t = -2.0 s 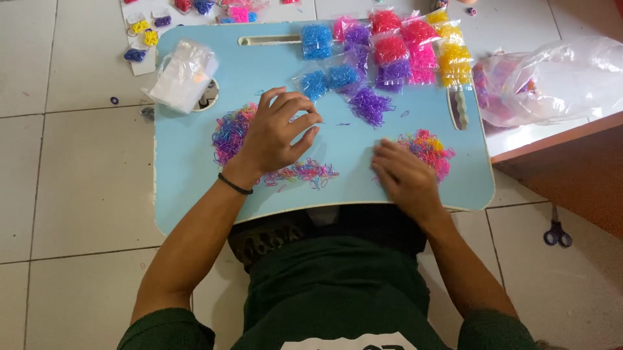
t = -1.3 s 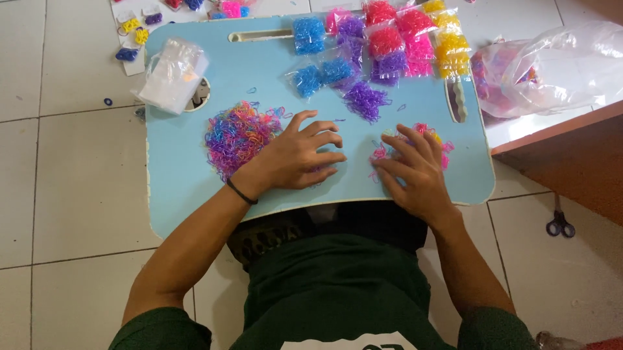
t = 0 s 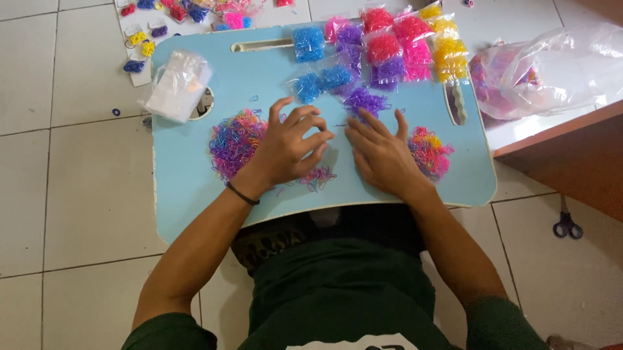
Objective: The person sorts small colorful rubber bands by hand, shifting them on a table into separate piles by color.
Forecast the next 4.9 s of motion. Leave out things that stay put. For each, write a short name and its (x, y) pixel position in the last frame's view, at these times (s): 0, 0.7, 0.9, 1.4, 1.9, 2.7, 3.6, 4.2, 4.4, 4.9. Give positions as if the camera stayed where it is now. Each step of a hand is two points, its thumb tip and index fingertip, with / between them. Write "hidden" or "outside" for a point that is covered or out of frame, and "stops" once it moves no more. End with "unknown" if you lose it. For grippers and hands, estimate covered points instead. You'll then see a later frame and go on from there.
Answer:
left hand: (324, 140)/(331, 135) (301, 119)/(308, 114) (301, 118)/(308, 115) (299, 119)/(307, 116) (306, 127)/(311, 123) (327, 155)/(321, 152) (318, 159)/(319, 152) (315, 155)/(316, 146) (313, 150)/(314, 145) (315, 156)/(319, 152)
right hand: (356, 147)/(345, 131) (354, 180)/(345, 162) (378, 163)/(372, 152) (388, 167)/(386, 147) (371, 159)/(368, 143) (336, 173)/(331, 164) (331, 170)/(328, 160) (324, 180)/(321, 163) (329, 176)/(328, 163) (333, 169)/(329, 156)

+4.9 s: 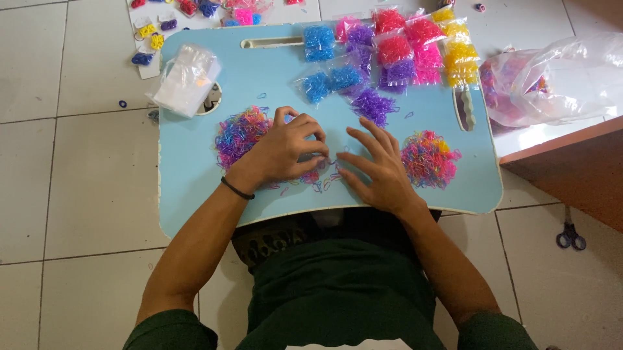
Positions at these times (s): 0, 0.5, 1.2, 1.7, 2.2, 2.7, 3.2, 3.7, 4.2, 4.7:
right hand: (339, 170)/(336, 157) (341, 165)/(339, 151) (330, 178)/(333, 162) (326, 186)/(324, 164) (326, 190)/(327, 166) (327, 182)/(327, 169) (327, 181)/(331, 161) (326, 180)/(333, 162) (354, 171)/(338, 161) (355, 157)/(347, 129)

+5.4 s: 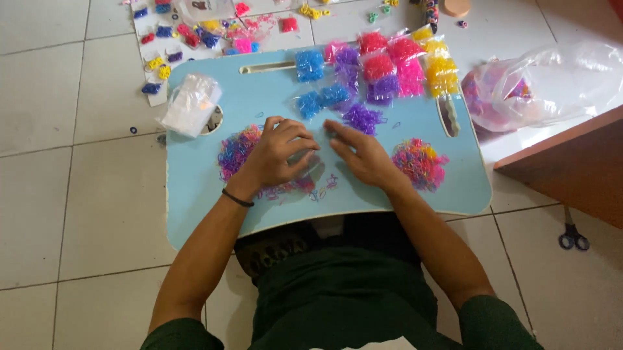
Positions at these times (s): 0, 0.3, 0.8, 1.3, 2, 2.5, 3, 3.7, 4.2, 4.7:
left hand: (313, 153)/(317, 147) (308, 136)/(310, 133) (186, 143)/(203, 133) (302, 185)/(293, 154) (312, 179)/(313, 165) (314, 181)/(319, 167) (318, 180)/(316, 178) (323, 181)/(321, 178) (325, 183)/(322, 174) (328, 185)/(333, 166)
right hand: (334, 144)/(327, 124) (334, 170)/(326, 151) (332, 170)/(324, 160) (331, 173)/(324, 156) (329, 171)/(324, 167) (342, 178)/(331, 165) (332, 186)/(326, 181) (332, 188)/(327, 172) (335, 179)/(334, 171) (339, 169)/(341, 159)

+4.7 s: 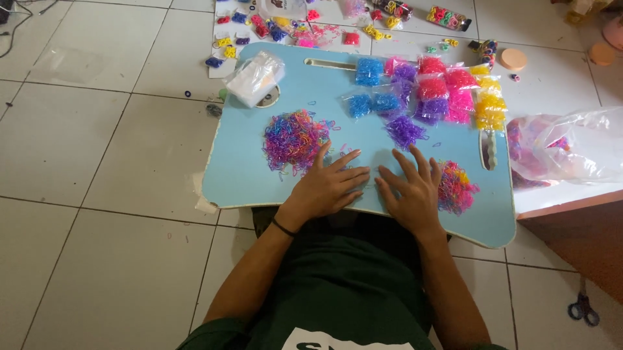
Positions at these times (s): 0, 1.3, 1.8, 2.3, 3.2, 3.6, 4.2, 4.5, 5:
left hand: (361, 191)/(370, 175) (340, 168)/(345, 160) (341, 169)/(346, 160) (334, 169)/(342, 166) (316, 160)/(332, 150) (313, 156)/(327, 145) (314, 156)/(327, 146) (314, 156)/(326, 146) (325, 162)/(337, 154)
right hand: (376, 178)/(379, 170) (359, 177)/(360, 162) (358, 176)/(365, 157) (358, 175)/(363, 158) (343, 186)/(349, 148) (352, 172)/(351, 160) (378, 160)/(376, 148) (357, 181)/(352, 174) (406, 178)/(405, 166)

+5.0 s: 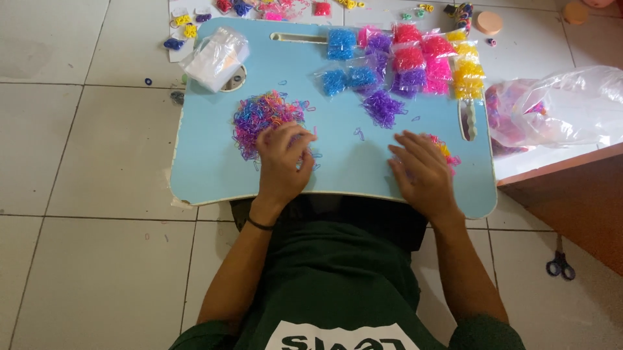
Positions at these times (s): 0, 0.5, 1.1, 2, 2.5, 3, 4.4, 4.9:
left hand: (306, 147)/(317, 138) (298, 144)/(310, 136) (299, 143)/(308, 140) (329, 160)/(337, 145) (319, 154)/(331, 140) (293, 145)/(312, 129) (294, 144)/(308, 131) (288, 144)/(305, 131)
right hand: (390, 158)/(389, 146) (333, 149)/(353, 121) (316, 174)/(311, 153) (349, 164)/(351, 143) (353, 156)/(356, 139) (328, 169)/(324, 150) (384, 169)/(382, 160) (317, 172)/(317, 154)

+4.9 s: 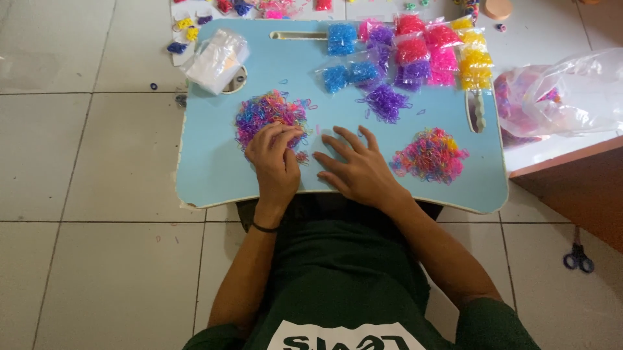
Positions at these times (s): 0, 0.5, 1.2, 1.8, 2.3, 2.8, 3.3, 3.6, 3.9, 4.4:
left hand: (287, 145)/(303, 132) (285, 145)/(302, 133) (304, 149)/(320, 144) (325, 161)/(335, 152) (325, 160)/(337, 142) (320, 158)/(332, 136) (309, 155)/(323, 138) (308, 155)/(322, 139) stops
right hand: (317, 173)/(316, 155) (350, 138)/(352, 139) (352, 157)/(347, 148) (350, 161)/(344, 155) (346, 166)/(341, 160) (365, 174)/(360, 170) (334, 178)/(328, 161) (363, 149)/(364, 130) (352, 155)/(344, 147) (372, 127)/(371, 125)

